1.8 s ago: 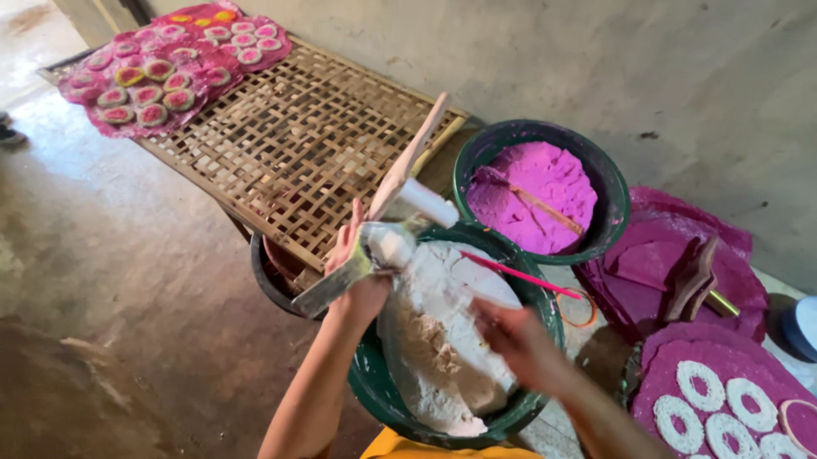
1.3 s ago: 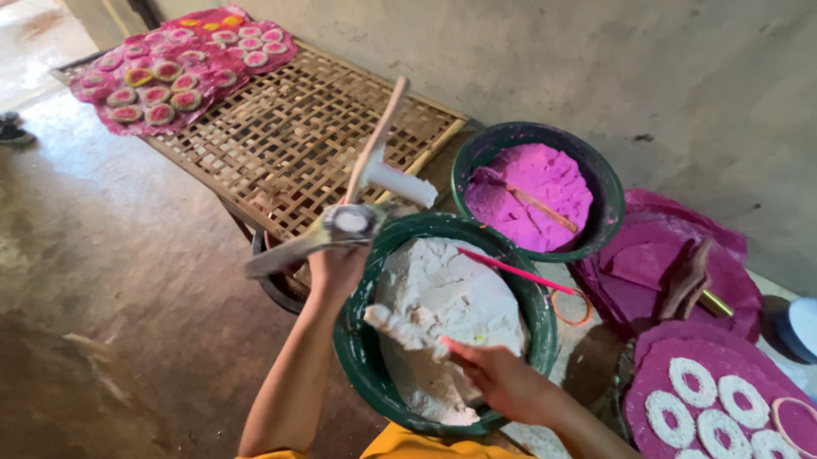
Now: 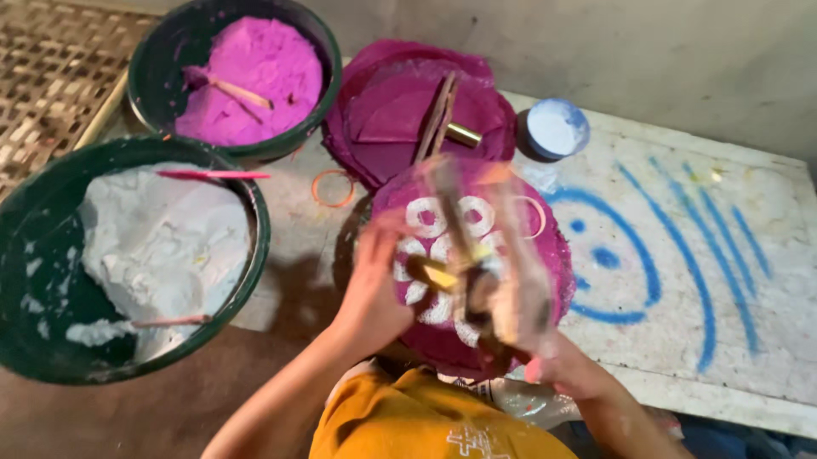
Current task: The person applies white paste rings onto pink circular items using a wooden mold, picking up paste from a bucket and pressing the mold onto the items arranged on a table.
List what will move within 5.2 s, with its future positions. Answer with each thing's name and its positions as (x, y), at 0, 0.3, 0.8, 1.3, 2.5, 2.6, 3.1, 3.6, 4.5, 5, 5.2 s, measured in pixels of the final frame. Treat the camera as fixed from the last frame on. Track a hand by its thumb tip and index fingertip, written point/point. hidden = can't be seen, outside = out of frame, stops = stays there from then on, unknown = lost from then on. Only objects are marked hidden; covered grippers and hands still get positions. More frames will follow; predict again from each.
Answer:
wooden press mold with wide brass nozzle (white paste): (485, 280) (639, 262) (671, 291) (666, 298) (520, 248) (512, 241) (473, 240) (468, 229) (668, 268) (608, 273) (571, 238)
thin white ring: (526, 217) (526, 217) (526, 217) (470, 305) (463, 289) (463, 289) (463, 289) (463, 289) (484, 293) (312, 276) (301, 281)
pink round sheet with paste rings: (466, 261) (468, 263) (449, 243) (440, 232) stops
round tray stacked with pink sheets: (466, 268) (466, 267) (448, 246) (440, 238) stops
left hand: (416, 293)/(406, 252) (391, 311)/(359, 276) (395, 156)/(415, 140) (462, 278)/(448, 262) (412, 197)/(475, 190) (411, 196)/(449, 206) (385, 216)/(409, 225) (385, 200)/(406, 212) (477, 330)/(470, 255) (331, 299)/(291, 252) (323, 304)/(287, 258)
right hand: (542, 376)/(488, 333) (618, 352)/(582, 281) (638, 372)/(612, 309) (635, 377)/(613, 323) (572, 293)/(544, 329) (563, 278)/(554, 325) (520, 274)/(534, 319) (508, 269)/(513, 300) (707, 333)/(635, 324) (600, 307)/(638, 320) (564, 250)/(604, 239)

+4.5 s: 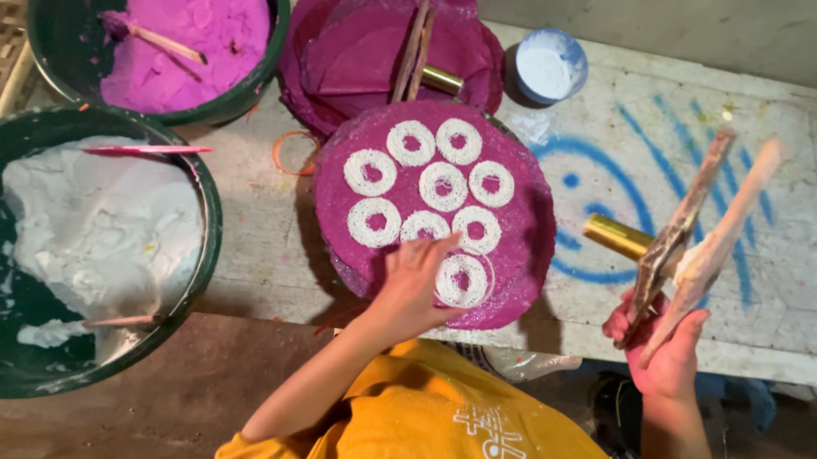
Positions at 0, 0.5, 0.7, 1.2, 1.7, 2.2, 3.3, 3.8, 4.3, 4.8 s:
wooden press mold with wide brass nozzle (white paste): (677, 255) (606, 245) (567, 212) (579, 247) (579, 247) (579, 247) (579, 247) (579, 247) hidden hidden
wooden press mold with narrow brass nozzle (pink paste): (419, 60) (419, 60) (419, 60) (414, 60) (363, 43) (374, 131) (409, 92) (341, 331) (163, 248) outside
thin white ring: (465, 279) (281, 255) (273, 260) (269, 255) stops
left hand: (458, 315)/(451, 234) (304, 277)/(255, 228) (298, 279)/(253, 232) (294, 290)/(279, 256) (263, 180)/(255, 135) (283, 51)/(303, 81) (344, 181)/(347, 127) (289, 212)/(285, 161) outside outside/(2, 198)
right hand: (710, 317)/(632, 301) (595, 275)/(635, 288) (560, 217)/(605, 204) (389, 70)/(407, 70) (396, 66)/(384, 107) (414, 136)/(436, 180) (451, 123)/(445, 155) (404, 364)/(404, 299) (191, 330)/(199, 307) outside

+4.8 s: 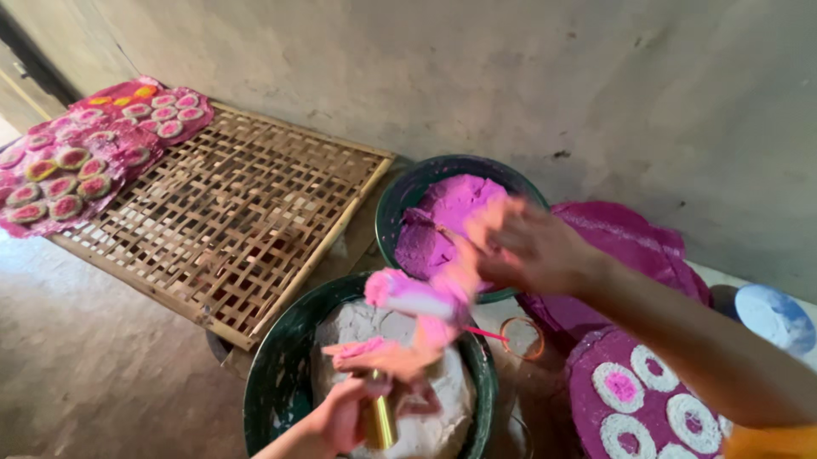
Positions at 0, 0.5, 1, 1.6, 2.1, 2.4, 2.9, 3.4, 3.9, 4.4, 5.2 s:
wooden press mold with narrow brass nozzle (pink paste): (396, 344) (296, 316) (306, 311) (364, 274) (433, 311) (405, 264) (406, 247) (438, 269) (405, 300) (402, 299) (381, 247)
wooden spatula with pink paste: (434, 226) (416, 217) (444, 265) (523, 264) (547, 318) (453, 250) (465, 297) (477, 278) (521, 306) (536, 270) (432, 316)
left hand: (373, 387)/(398, 371) (325, 344)/(323, 336) (331, 336)/(325, 321) (380, 280)/(374, 266) (439, 330)/(434, 288) (420, 279)/(397, 245) (421, 265)/(408, 231) (435, 296)/(428, 266) (412, 329)/(413, 297) (425, 318)/(416, 287) (388, 262)/(363, 221)
right hand: (489, 267)/(479, 255) (455, 231)/(447, 223) (466, 275)/(439, 265) (564, 281)/(538, 264) (495, 331)/(478, 314) (502, 303)/(490, 276) (477, 313)/(470, 286) (490, 299)/(487, 295) (535, 329)/(505, 302) (482, 312)/(474, 308) (461, 339)/(453, 319)

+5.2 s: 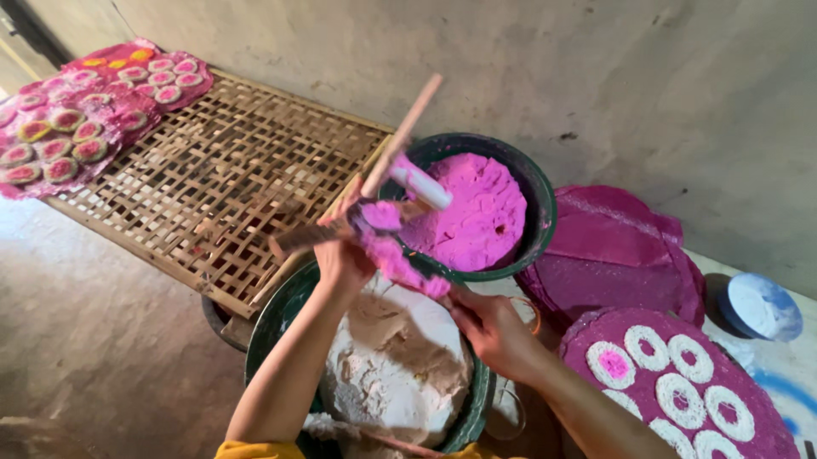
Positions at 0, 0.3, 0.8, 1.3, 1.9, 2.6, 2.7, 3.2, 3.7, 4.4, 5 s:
wooden press mold with narrow brass nozzle (pink paste): (379, 210) (387, 196) (386, 220) (554, 398) (710, 393) (642, 372) (638, 373) (700, 390) (700, 409) outside outside
wooden spatula with pink paste: (428, 283) (436, 258) (453, 231) (469, 207) stops
left hand: (386, 226)/(361, 182) (397, 214)/(381, 176) (392, 261)/(395, 241) (536, 424)/(533, 391) (680, 442)/(719, 371) (566, 290)/(585, 296) (561, 289)/(580, 297) (618, 302)/(640, 299) (624, 311)/(643, 321) (690, 358)/(712, 368) (736, 340)/(754, 356)
right hand: (456, 305)/(448, 286) (451, 274)/(445, 267) (483, 210)/(485, 165) (669, 429)/(692, 346) outside/(697, 435) (702, 412)/(677, 449) (698, 411)/(681, 458) (769, 437)/(718, 458) (763, 456)/outside outside outside

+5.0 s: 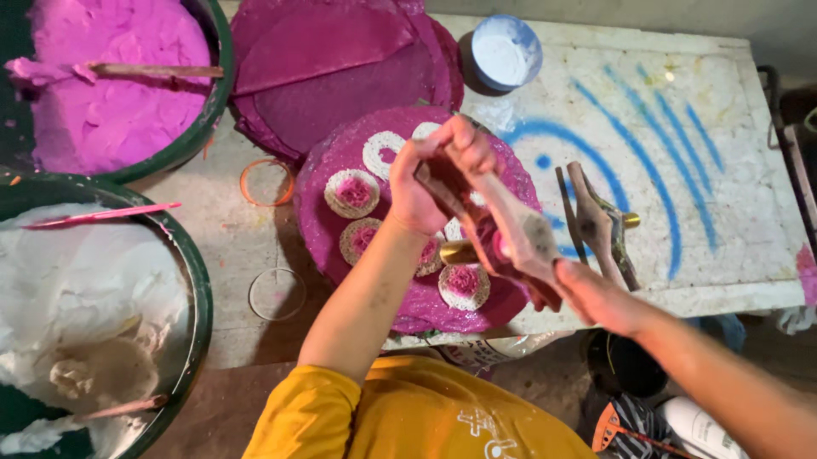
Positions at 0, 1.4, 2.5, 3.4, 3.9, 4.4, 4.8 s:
wooden press mold with narrow brass nozzle (pink paste): (504, 236) (444, 157) (387, 105) (441, 102) (493, 145) (492, 139) outside
left hand: (429, 140)/(450, 151) (342, 69)/(372, 88) (265, 6)/(305, 28) (354, 16)/(378, 39) (412, 73)/(429, 88) (408, 52)/(432, 76) outside/(67, 51)
right hand: (564, 262)/(534, 289) (485, 177)/(488, 211) (434, 124)/(439, 149) (481, 127)/(480, 149) (533, 159)/(536, 184) (527, 160)/(526, 177) (471, 35)/(472, 46)

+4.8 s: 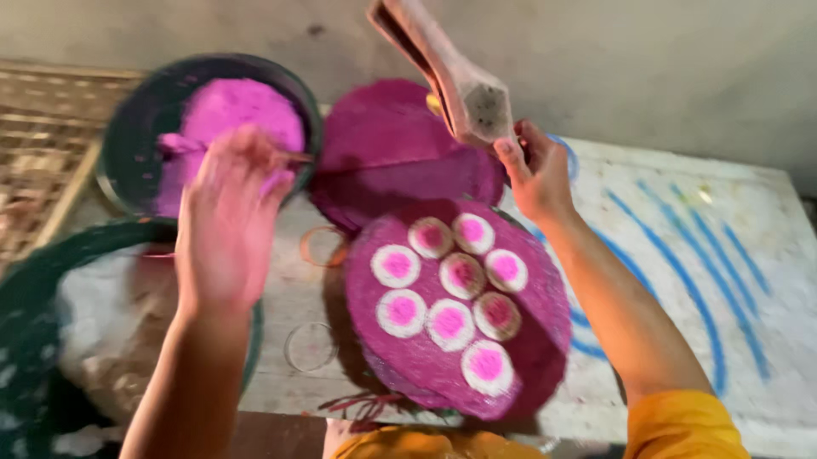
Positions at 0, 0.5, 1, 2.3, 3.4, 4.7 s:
wooden press mold with narrow brass nozzle (pink paste): (462, 92) (420, 162) stops
pink round sheet with paste rings: (457, 303) (457, 303) (457, 303) (648, 305) (742, 291) (780, 257)
round tray stacked with pink sheets: (454, 310) (454, 310) (454, 310) (619, 318) (697, 298) (484, 301)
left hand: (211, 168)/(249, 143) (206, 378)/(218, 357) (339, 340)/(343, 322) (551, 276)/(555, 248) (540, 253)/(539, 242) (368, 300)/(383, 287)
right hand: (500, 147)/(503, 155) (418, 162)/(442, 121) (594, 322)/(608, 308) (675, 393)/(669, 369) (720, 348)/(721, 330) (549, 367)/(538, 342)

